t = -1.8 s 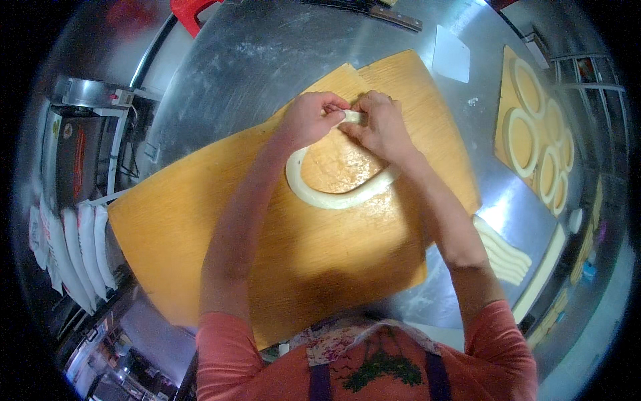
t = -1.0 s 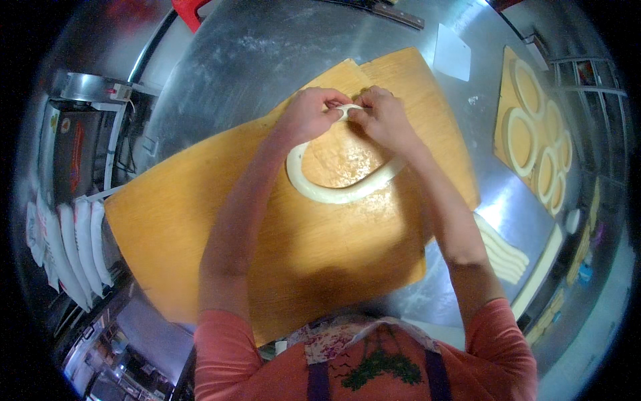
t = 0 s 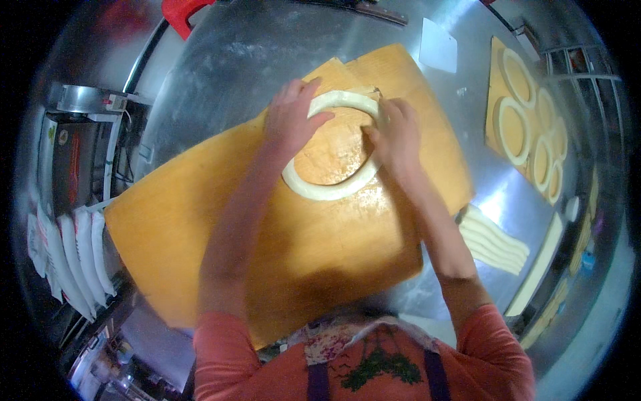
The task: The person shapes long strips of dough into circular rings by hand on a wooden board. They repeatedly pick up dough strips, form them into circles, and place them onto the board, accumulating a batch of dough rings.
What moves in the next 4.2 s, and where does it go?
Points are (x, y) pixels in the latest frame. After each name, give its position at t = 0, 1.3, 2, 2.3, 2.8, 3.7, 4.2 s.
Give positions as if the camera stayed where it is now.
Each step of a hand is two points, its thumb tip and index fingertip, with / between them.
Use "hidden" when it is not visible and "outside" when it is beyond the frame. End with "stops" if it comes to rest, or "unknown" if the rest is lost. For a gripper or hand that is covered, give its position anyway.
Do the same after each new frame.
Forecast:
pale dough ring: (329, 192) (348, 190) (342, 200) stops
pale dough strip / ring: (487, 257) (487, 257) (487, 257) (488, 259) (474, 265) (483, 262) (478, 278)
left hand: (326, 111)/(318, 84) (339, 203)/(342, 183) (402, 247)/(416, 218) (464, 273)/(477, 251) (449, 272)/(460, 254) (436, 258)/(445, 245) (433, 268)/(430, 252)
right hand: (373, 125)/(382, 103) (369, 116)/(378, 94) (444, 216)/(453, 197) (487, 268)/(498, 255) (475, 274)/(488, 259) (499, 272)/(503, 263) (508, 274)/(507, 264)

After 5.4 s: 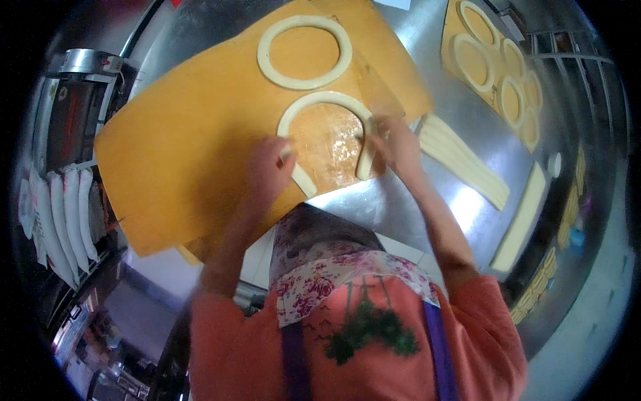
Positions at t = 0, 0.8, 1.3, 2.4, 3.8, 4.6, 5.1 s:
pale dough strip / ring: (325, 97) (338, 112) (346, 110) (333, 108) stops
left hand: (294, 161)/(291, 144) (317, 175)/(318, 161) (340, 186)/(339, 169) (336, 173)/(331, 165) (327, 176)/(329, 160) (335, 182)/(334, 165) (336, 176)/(336, 168)
right hand: (372, 138)/(380, 125) (325, 184)/(326, 162) (363, 178)/(353, 162) (352, 167)/(351, 161) (339, 173)/(341, 162) (354, 178)/(351, 167) (349, 172)/(349, 164)

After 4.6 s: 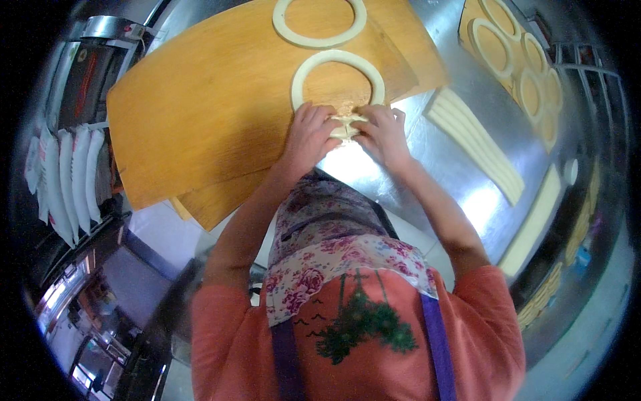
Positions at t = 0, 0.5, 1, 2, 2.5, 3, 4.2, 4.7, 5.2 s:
pale dough strip / ring: (338, 56) (338, 55) (339, 56) (336, 55) (335, 56) (337, 56) (344, 49) (340, 143) (340, 144)
left hand: (338, 141)/(338, 123) (340, 135)/(341, 126) (344, 135)/(344, 127) (316, 139)/(319, 132) (332, 127)/(340, 101) (342, 127)/(346, 101) (307, 94)/(308, 79) (307, 81)/(302, 69) (332, 73)/(328, 62)
right hand: (359, 139)/(356, 127) (355, 134)/(355, 125) (354, 139)/(352, 129) (350, 137)/(350, 125) (348, 141)/(347, 132) (357, 142)/(357, 133) (372, 68)/(384, 54) (366, 88)/(376, 72) (345, 71)/(348, 62)

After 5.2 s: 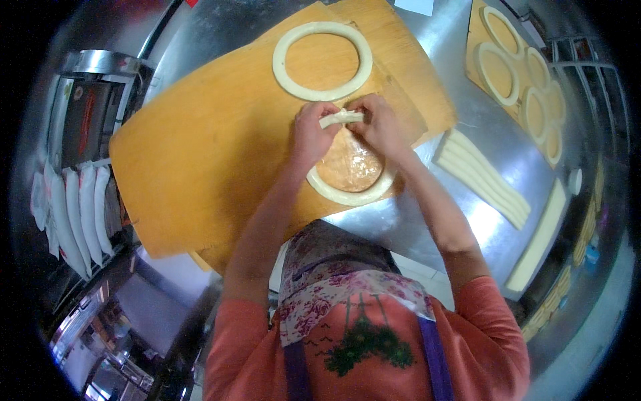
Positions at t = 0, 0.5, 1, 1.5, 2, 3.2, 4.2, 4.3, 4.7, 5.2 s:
pale dough strip / ring: (352, 198) (351, 198) (351, 198) (353, 198) (352, 198) (350, 196) (333, 192) (338, 197) stops
pale dough strip / ring: (479, 187) (479, 187) (479, 187) (479, 187) (479, 187) (479, 187) (479, 187) (482, 190) (474, 194) (478, 204)
left hand: (338, 123)/(334, 111) (340, 122)/(334, 111) (336, 129)/(335, 112) (334, 129)/(336, 110) (331, 128)/(338, 109) (321, 139)/(314, 110) (388, 202)/(398, 177) (429, 198)/(448, 174) (447, 197)/(461, 173) (439, 195)/(454, 178)
right hand: (352, 121)/(354, 110) (350, 122)/(352, 114) (350, 122)/(354, 114) (352, 118)/(352, 113) (349, 123)/(354, 113) (382, 148)/(391, 129) (442, 182)/(456, 165) (469, 196)/(481, 183) (464, 216)/(483, 204) (496, 232)/(508, 217)

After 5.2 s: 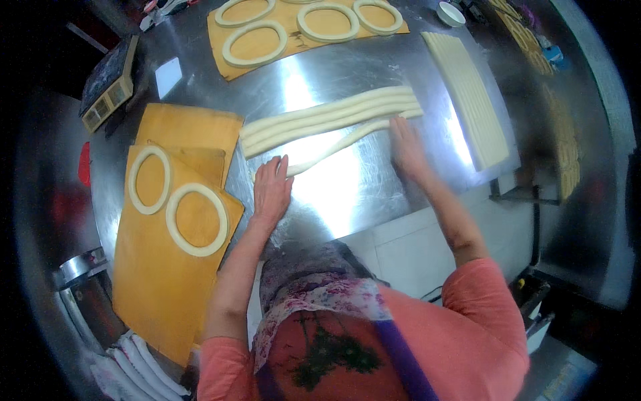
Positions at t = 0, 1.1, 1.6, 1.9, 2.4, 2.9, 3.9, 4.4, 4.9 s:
pale dough strip / ring: (340, 146) (131, 222) (128, 228) (123, 225) (121, 227) (122, 222) stops
left hand: (289, 179)/(284, 156) (123, 260)/(119, 258) (136, 258)/(131, 258) (132, 257)/(128, 255) (149, 278)/(148, 271) (155, 272)/(149, 262) (142, 256)/(141, 251) (154, 254)/(148, 250) (155, 250)/(148, 246)
right hand: (402, 143)/(395, 120) (159, 182)/(154, 170) (154, 230)/(154, 219) (153, 221)/(149, 214) (144, 230)/(138, 225) (137, 223)/(134, 220) (143, 254)/(133, 240) (159, 242)/(150, 241) (151, 239)/(148, 235)

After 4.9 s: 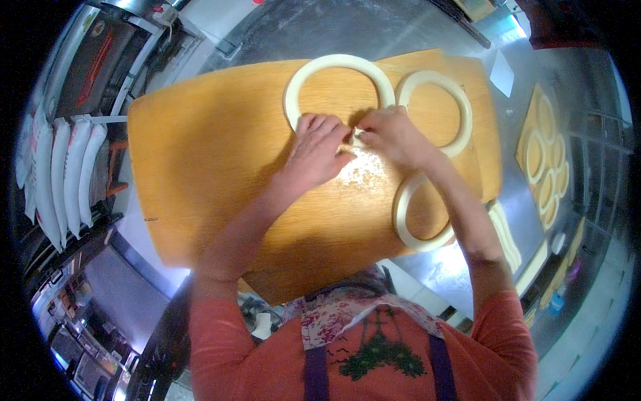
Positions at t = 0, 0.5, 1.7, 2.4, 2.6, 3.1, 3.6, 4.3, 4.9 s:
left hand: (347, 149)/(347, 134) (336, 143)/(333, 134) (335, 145)/(337, 134) (329, 139)/(335, 123) (325, 149)/(329, 133) (334, 146)/(337, 129) (337, 145)/(340, 133) (320, 145)/(327, 130) (319, 143)/(326, 130)
right hand: (364, 140)/(362, 128) (359, 148)/(355, 133) (354, 148)/(348, 135) (337, 147)/(338, 131) (351, 151)/(351, 131) (356, 146)/(355, 131) (351, 144)/(347, 135) (341, 152)/(345, 139) (344, 149)/(346, 137)

